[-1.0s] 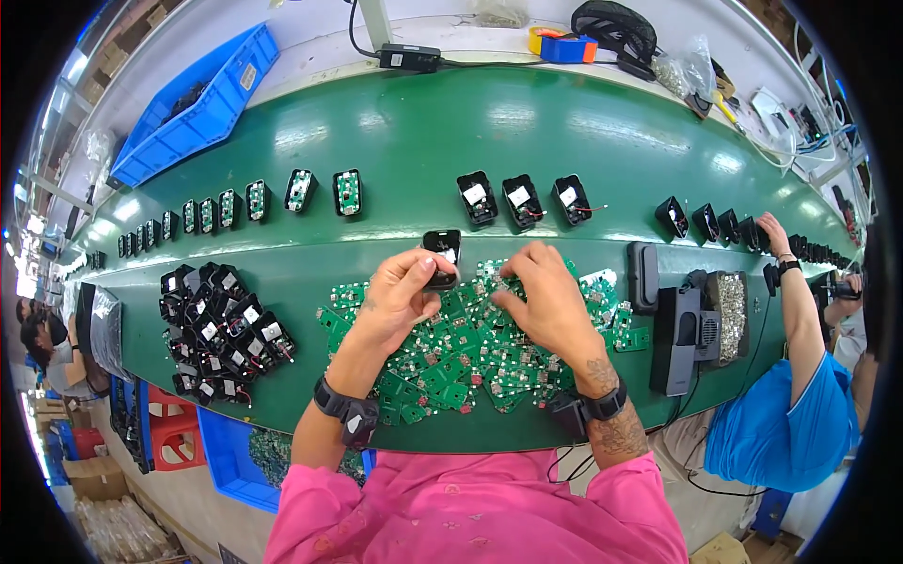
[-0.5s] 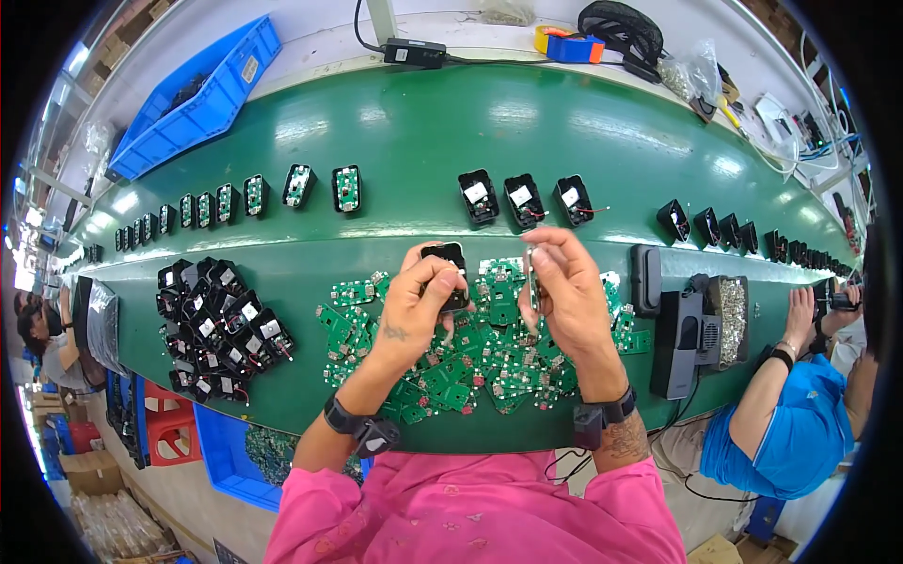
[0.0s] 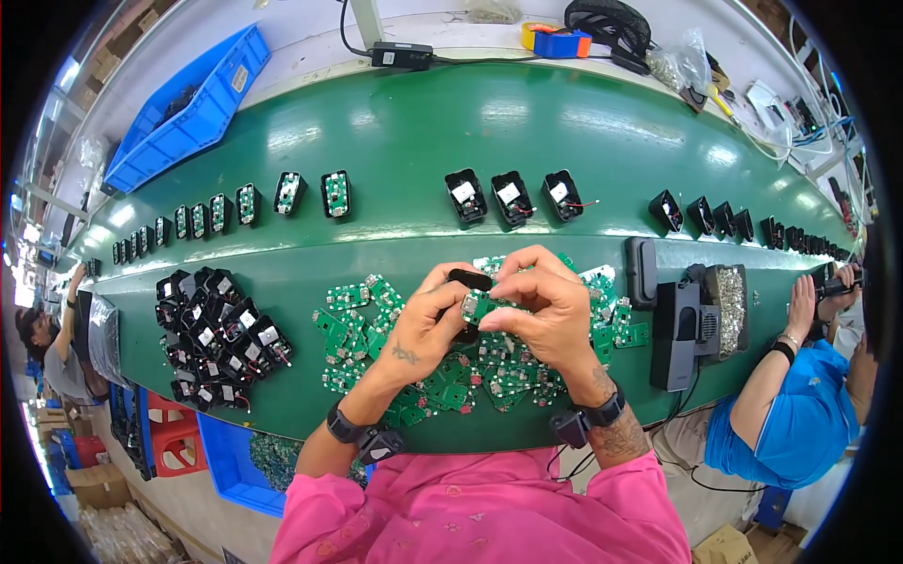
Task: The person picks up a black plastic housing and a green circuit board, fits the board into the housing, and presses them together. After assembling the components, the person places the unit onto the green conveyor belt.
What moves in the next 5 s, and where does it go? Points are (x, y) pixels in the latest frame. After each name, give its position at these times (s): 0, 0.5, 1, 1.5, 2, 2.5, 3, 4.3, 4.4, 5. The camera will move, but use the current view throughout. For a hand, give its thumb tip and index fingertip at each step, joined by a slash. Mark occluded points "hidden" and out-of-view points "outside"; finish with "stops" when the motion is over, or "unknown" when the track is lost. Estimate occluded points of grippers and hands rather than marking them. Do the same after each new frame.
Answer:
black plastic housing: (468, 296) (456, 295) (456, 288) (467, 280) (491, 292) (477, 265) (489, 270) (502, 267) (498, 281) (522, 274)
green circuit board: (487, 307) (489, 302) (486, 290) (479, 299) (484, 293) (478, 285) (492, 288) (515, 274) (517, 277) (533, 278)
left hand: (469, 302)/(479, 306) (463, 298)/(472, 297) (464, 301)/(472, 290) (476, 309)/(477, 263) (490, 305)/(485, 253) (474, 296)/(468, 248) (485, 303)/(486, 254) (509, 303)/(506, 245) (506, 307)/(510, 250) (510, 291)/(520, 247)
right hand: (480, 325)/(494, 294) (491, 310)/(496, 283) (507, 291)/(499, 264) (498, 296)/(492, 273) (497, 298)/(492, 282) (498, 300)/(502, 296) (504, 306)/(511, 305) (537, 275)/(536, 277) (542, 272)/(540, 275) (544, 281)/(552, 301)

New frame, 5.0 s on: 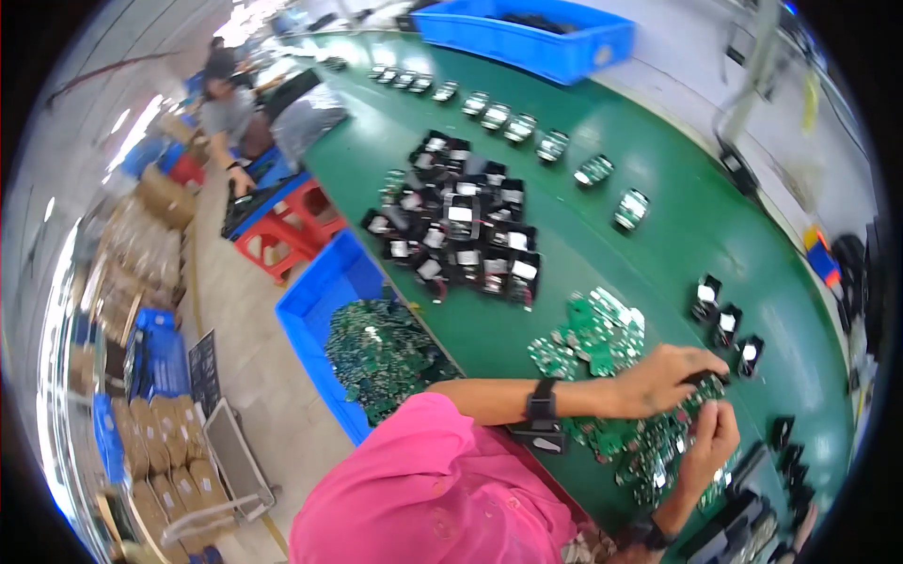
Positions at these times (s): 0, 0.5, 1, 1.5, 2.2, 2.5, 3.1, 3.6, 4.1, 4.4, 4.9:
black plastic housing: (704, 384) (698, 382) (685, 376) (685, 375) (687, 355) (708, 392) (671, 297) (644, 222) stops
green circuit board: (704, 392) (691, 386) (681, 378) (682, 377) (685, 354) (679, 335) (665, 294) (644, 220) stops
black plastic housing: (705, 298) (705, 298) (705, 298) (705, 298) (705, 298) (705, 298) (705, 298) (705, 298) (687, 253) (653, 282) (658, 325)
green circuit board: hidden hidden hidden hidden hidden hidden hidden hidden (695, 343) (726, 365) (695, 380)
left hand: (688, 389)/(721, 364) (670, 382)/(705, 354) (684, 371)/(691, 352) (682, 369)/(690, 352) (680, 355)/(693, 337) (687, 390)/(715, 398) (666, 291)/(675, 269) (648, 242)/(662, 203) (697, 273)/(711, 241) (687, 304)/(695, 309) (651, 361)/(661, 356)
right hand: (706, 401)/(697, 419) (695, 390)/(686, 407) (689, 380)/(703, 358) (688, 379)/(702, 353) (684, 364)/(702, 337) (684, 397)/(725, 382) (703, 388)/(728, 361) (670, 386)/(679, 360) (697, 356)/(707, 337) (711, 366)/(728, 347) (704, 378)/(710, 359)

